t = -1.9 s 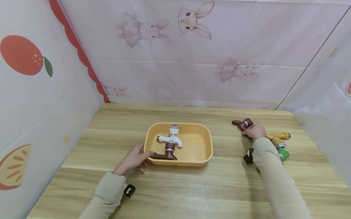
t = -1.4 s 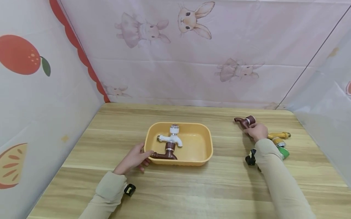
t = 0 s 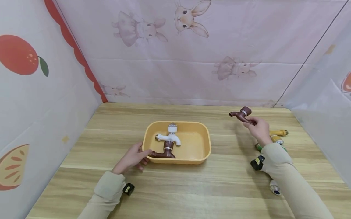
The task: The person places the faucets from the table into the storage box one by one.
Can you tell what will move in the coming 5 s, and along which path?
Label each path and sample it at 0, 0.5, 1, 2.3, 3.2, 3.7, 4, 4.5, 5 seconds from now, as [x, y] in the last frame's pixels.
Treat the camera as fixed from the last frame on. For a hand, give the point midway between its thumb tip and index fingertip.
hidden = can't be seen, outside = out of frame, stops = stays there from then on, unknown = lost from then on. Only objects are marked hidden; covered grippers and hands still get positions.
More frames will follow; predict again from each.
brown faucet: [241, 116] [238, 114] [232, 112] [215, 113] [201, 112] [192, 113] [184, 119] [180, 120] [173, 125]
right hand: [242, 121] [240, 119] [235, 118] [219, 119] [206, 117] [197, 118] [189, 122] [185, 123] [179, 127]

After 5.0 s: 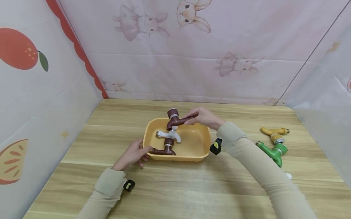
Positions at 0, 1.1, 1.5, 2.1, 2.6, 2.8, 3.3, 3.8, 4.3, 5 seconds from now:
brown faucet: [175, 120] [167, 131] stops
right hand: [182, 122] [172, 130] [175, 129] [178, 127] [179, 126] [180, 126] [187, 122] [195, 124] [207, 126] [227, 128]

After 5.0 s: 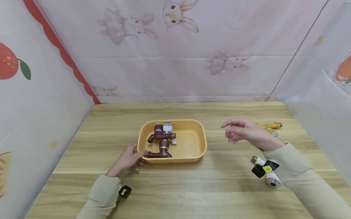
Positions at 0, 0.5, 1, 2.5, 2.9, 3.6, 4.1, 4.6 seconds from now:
right hand: [221, 129] [232, 133] [239, 137] [270, 156] [274, 163] [275, 167] stops

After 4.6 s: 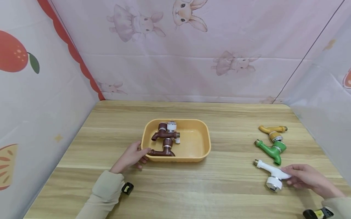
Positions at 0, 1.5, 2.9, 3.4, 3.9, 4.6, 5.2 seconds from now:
white faucet: [275, 173] [270, 164] [261, 150] [257, 147] [249, 143] [239, 139] [230, 137]
right hand: [278, 172] [274, 164] [266, 149] [262, 144] [254, 140] [243, 136] [234, 133]

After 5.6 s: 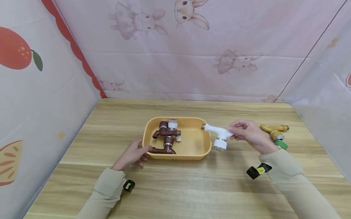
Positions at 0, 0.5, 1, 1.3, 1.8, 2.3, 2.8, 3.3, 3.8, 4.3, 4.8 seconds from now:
white faucet: [222, 134] [212, 135] [208, 140] [206, 138] [203, 142] stops
right hand: [226, 129] [216, 130] [213, 134] [210, 135] [207, 137] [215, 131] [227, 131] [236, 133] [246, 132] [255, 137] [264, 141]

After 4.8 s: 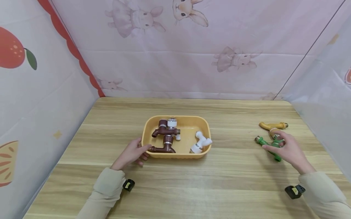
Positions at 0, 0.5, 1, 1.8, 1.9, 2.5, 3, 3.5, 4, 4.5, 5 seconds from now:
green faucet: [273, 147] [273, 147] [273, 147] [273, 147] [273, 147] [273, 147] [275, 148] [276, 150] [275, 146] [276, 142] [277, 140]
right hand: [264, 138] [272, 141] [275, 145] [273, 148] [273, 148] [274, 147] [274, 150] [276, 148] [275, 144] [274, 141] [273, 138]

